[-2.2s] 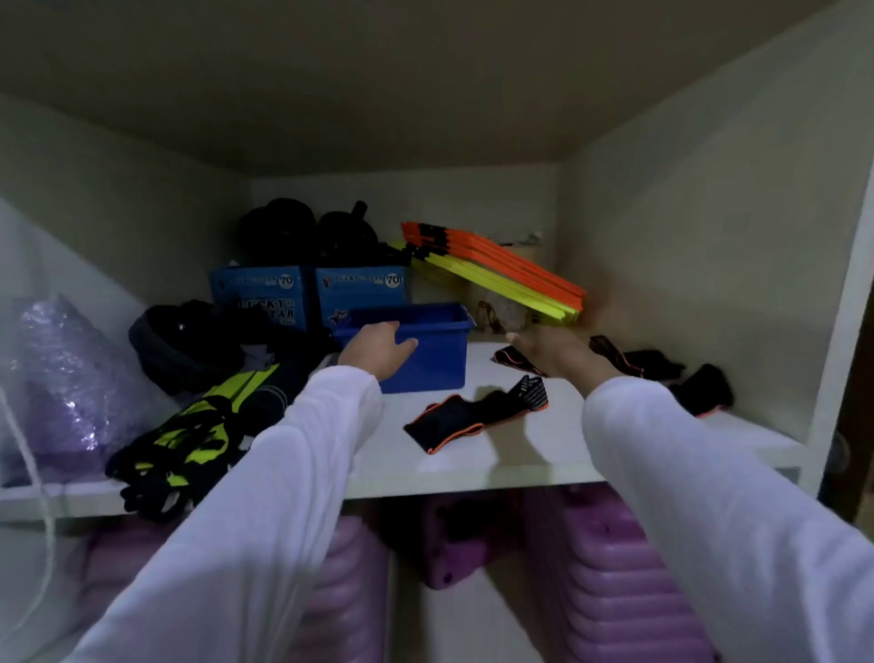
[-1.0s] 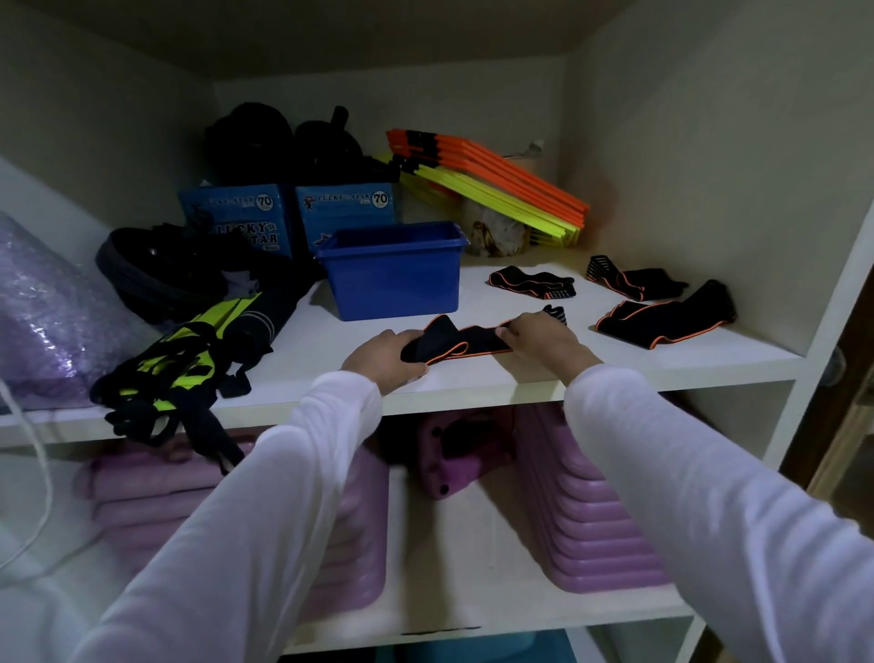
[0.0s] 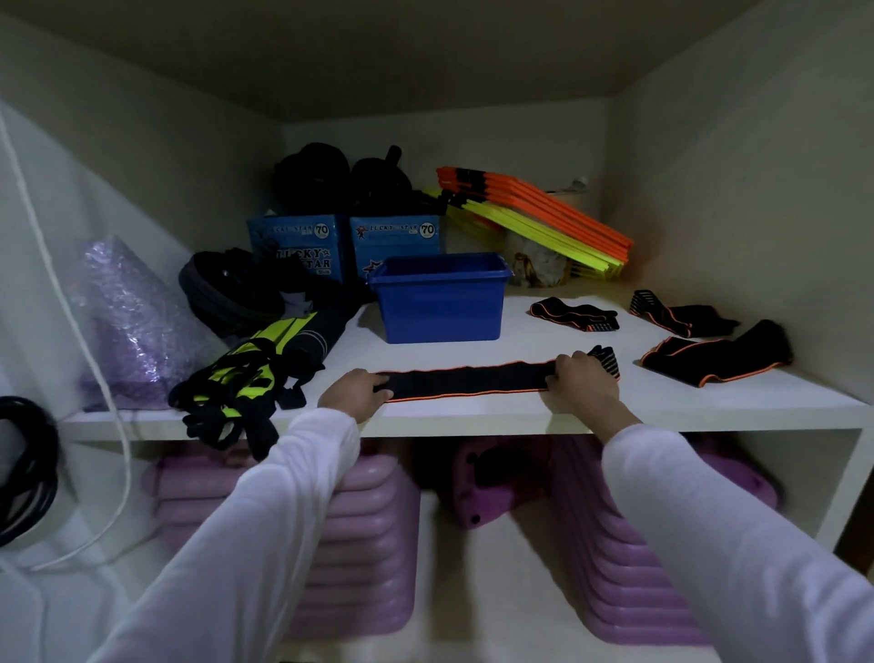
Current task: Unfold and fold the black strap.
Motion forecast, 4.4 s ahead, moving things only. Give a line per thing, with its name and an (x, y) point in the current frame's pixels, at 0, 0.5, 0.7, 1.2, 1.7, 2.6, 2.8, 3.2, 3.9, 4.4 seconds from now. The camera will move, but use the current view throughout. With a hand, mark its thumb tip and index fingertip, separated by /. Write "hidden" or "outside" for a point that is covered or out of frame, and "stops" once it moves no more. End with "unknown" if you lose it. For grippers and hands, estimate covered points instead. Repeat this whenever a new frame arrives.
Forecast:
black strap with orange edges: (478, 379) (463, 380) (459, 382) (465, 356) (460, 363) (460, 352) (466, 351) (483, 351) stops
left hand: (387, 386)/(383, 372) (374, 391)/(353, 388) (367, 391)/(356, 378) (363, 362)/(353, 335) (365, 372)/(355, 358) (377, 366)/(354, 369) (377, 355)/(354, 347) (495, 313)/(488, 296) (626, 367)/(626, 368) (629, 353)/(628, 352)
right hand: (552, 370)/(562, 368) (550, 373)/(565, 375) (557, 366)/(559, 378) (577, 356)/(577, 353) (568, 353)/(571, 355) (563, 346)/(569, 348) (563, 339)/(576, 340) (693, 335)/(700, 331) (724, 372)/(731, 376) (719, 352)/(743, 388)

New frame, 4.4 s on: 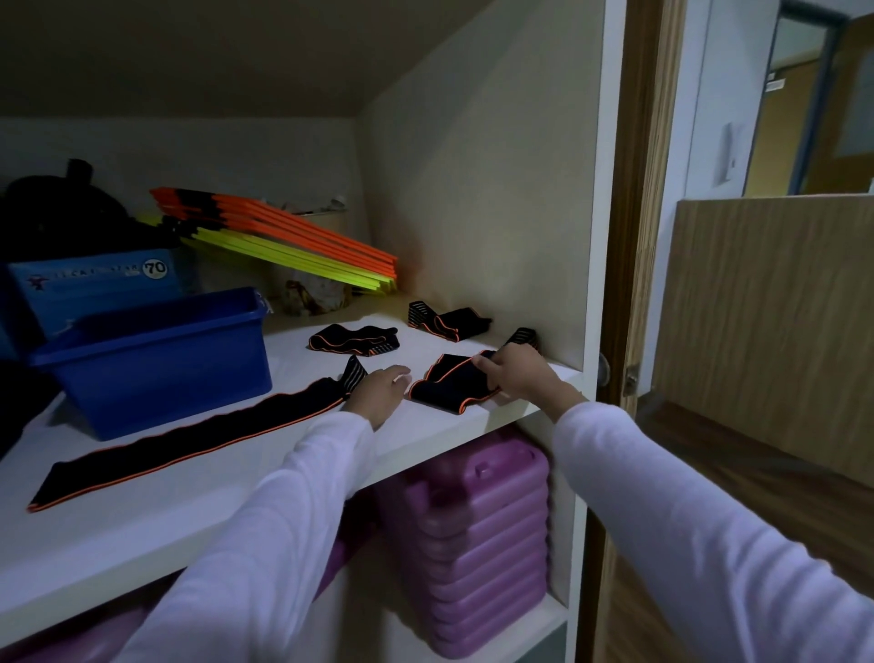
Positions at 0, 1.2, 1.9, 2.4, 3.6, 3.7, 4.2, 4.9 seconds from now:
black strap with orange edges: (462, 380) (475, 390) (491, 385) (462, 385) (236, 479) (235, 479) (220, 482) (218, 485)
left hand: (405, 376)/(407, 372) (429, 405)/(432, 400) (437, 411)/(453, 390) (404, 408)/(395, 419) (64, 518)/(51, 488) (61, 520)/(50, 499) (107, 526)/(80, 518) (89, 525)/(59, 529)
right hand: (476, 356)/(499, 386) (501, 367)/(506, 357) (526, 348)/(532, 342) (529, 345)/(529, 348) (395, 406)/(404, 399) (393, 399)/(401, 389) (337, 419)/(348, 420) (342, 425)/(379, 406)

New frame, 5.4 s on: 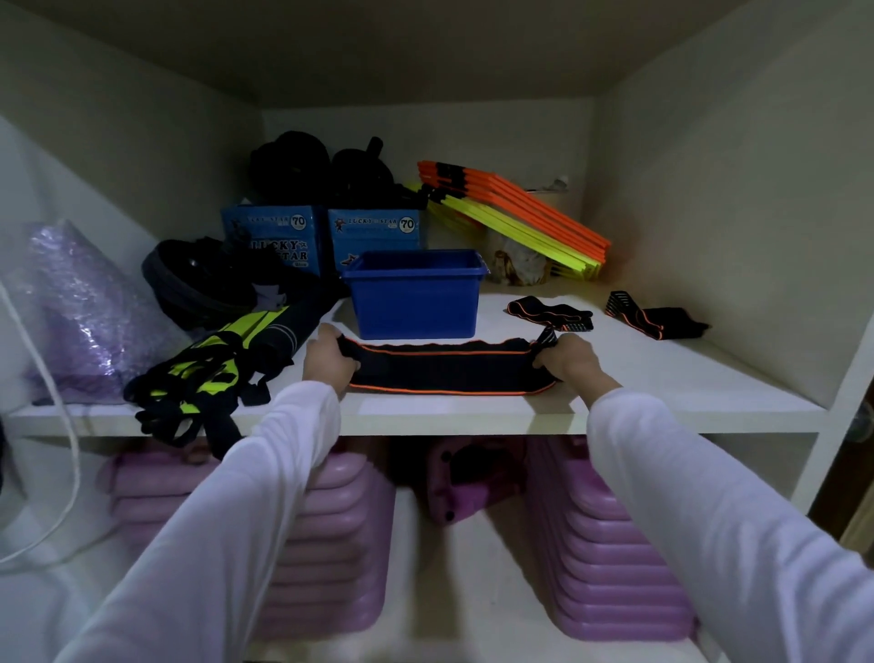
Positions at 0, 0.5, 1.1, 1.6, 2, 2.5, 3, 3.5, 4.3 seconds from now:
black strap with orange edges: (448, 347) (448, 347) (448, 347) (448, 347) (448, 347) (424, 355) (456, 355) (484, 364) (460, 359)
black strap with orange edges: (448, 372) (441, 336) (437, 349) (437, 351) (433, 351) (429, 351) (461, 355) (491, 361) (495, 357)
left hand: (349, 364)/(332, 338) (357, 331)/(336, 312) (360, 348)/(337, 336) (357, 347)/(333, 338) (358, 348)/(333, 342) (347, 341)/(327, 339) (389, 357)/(380, 358) (417, 363)/(404, 372) (438, 364)/(436, 368)
right hand: (537, 359)/(549, 356) (533, 318)/(539, 316) (537, 326)/(539, 320) (537, 323)/(552, 319) (534, 333)/(550, 319) (486, 340)/(496, 342) (527, 340)/(529, 337) (505, 356)/(507, 361) (444, 399)/(457, 375)

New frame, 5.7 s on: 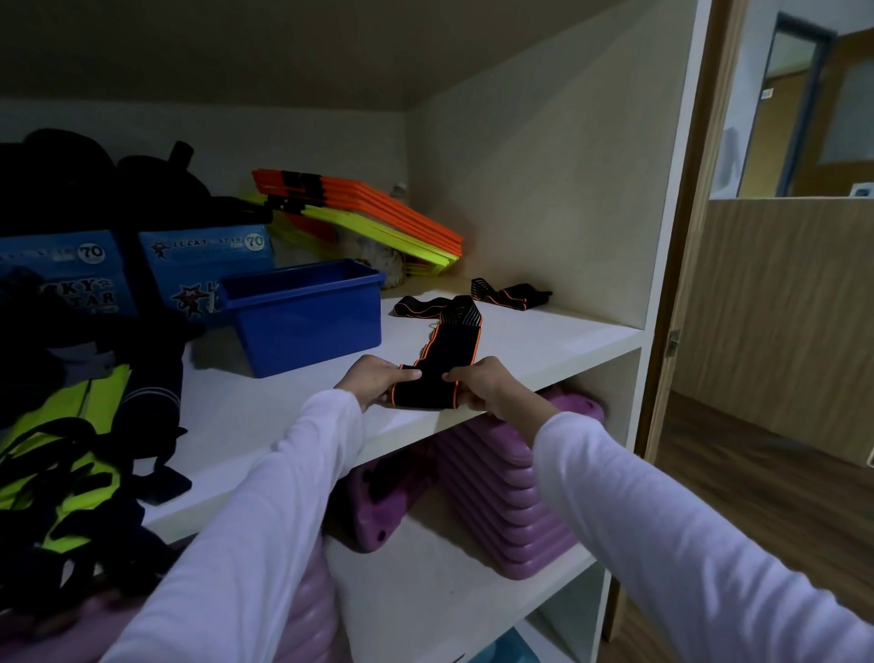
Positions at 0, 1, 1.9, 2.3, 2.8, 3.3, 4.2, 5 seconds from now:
left hand: (420, 378)/(409, 383) (439, 398)/(445, 374) (436, 365)/(421, 360) (440, 363)/(421, 356) (434, 384)/(435, 349) (437, 345)/(435, 347) (428, 340)/(424, 358) (426, 344)/(426, 340)
right hand: (445, 381)/(458, 383) (434, 390)/(437, 375) (445, 353)/(476, 364) (449, 353)/(461, 355) (447, 377)/(448, 354) (451, 343)/(461, 365) (445, 348)/(470, 359) (441, 354)/(442, 348)

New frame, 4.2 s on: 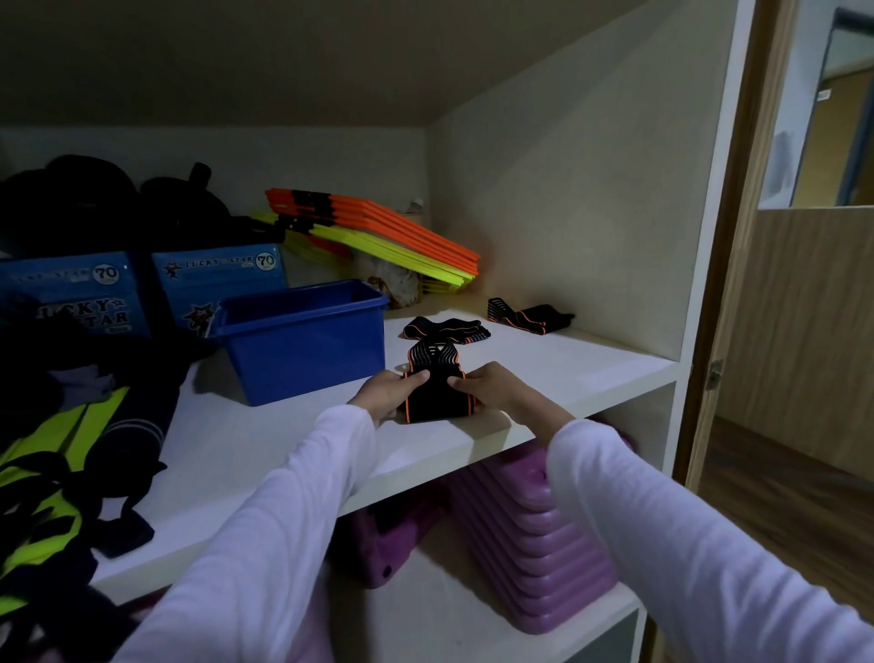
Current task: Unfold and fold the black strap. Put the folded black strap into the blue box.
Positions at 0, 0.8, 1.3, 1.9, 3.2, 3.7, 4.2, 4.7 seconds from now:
black strap with orange edges: (437, 391) (434, 391) (436, 383) (441, 388) (296, 300) (262, 307) hidden hidden
black strap with orange edges: (437, 388) (434, 388) (436, 380) (441, 385) (295, 297) (261, 304) hidden hidden
left hand: (429, 371)/(425, 390) (426, 376)/(428, 370) (432, 402)/(429, 369) (434, 361)/(424, 375) (270, 265)/(266, 285) (208, 308)/(208, 321) (210, 312)/(201, 317) (214, 313)/(201, 317)
right hand: (447, 380)/(473, 395) (442, 387)/(445, 379) (444, 397)/(442, 382) (445, 370)/(459, 387) (295, 277)/(291, 278) (260, 291)/(275, 285) (283, 333)/(290, 337) (299, 330)/(305, 329)

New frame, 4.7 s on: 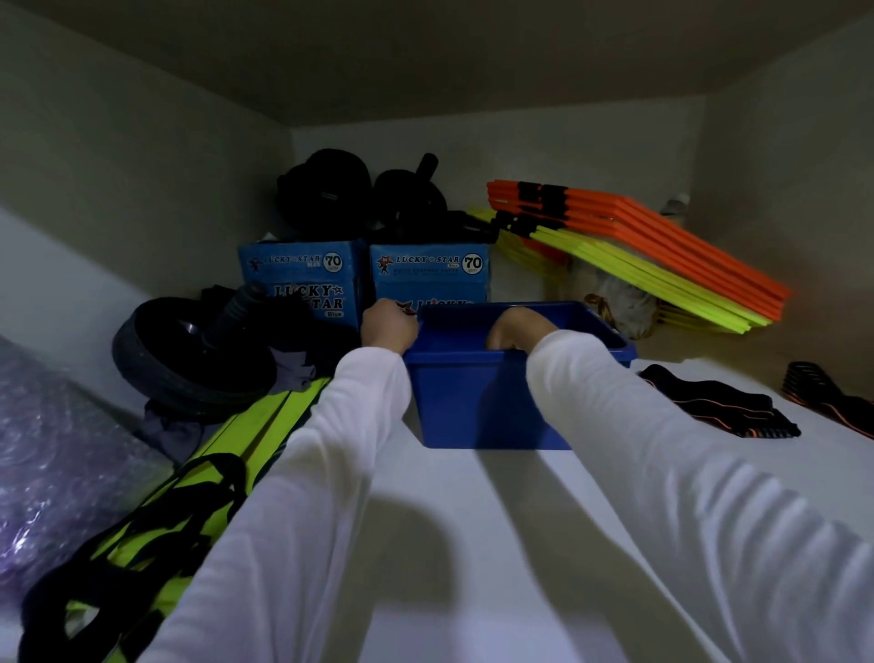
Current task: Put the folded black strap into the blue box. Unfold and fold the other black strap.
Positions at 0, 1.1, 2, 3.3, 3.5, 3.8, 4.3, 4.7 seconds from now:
black strap with orange edges: (718, 403) (718, 403) (773, 398) outside outside outside (825, 626) (701, 609)
left hand: (409, 325)/(397, 326) (485, 272)/(485, 259) (735, 473)/(682, 437) (764, 512)/(727, 478) (767, 525)/(712, 444) (755, 529)/(701, 432) (678, 402)/(683, 433) (511, 461)/(529, 456)
right hand: (496, 362)/(502, 359) (594, 282)/(593, 303) (762, 437)/(754, 435) (814, 532)/(804, 527) (808, 542)/(811, 496) (819, 557)/(839, 569) (836, 512)/(828, 515) (826, 482)/(822, 483)

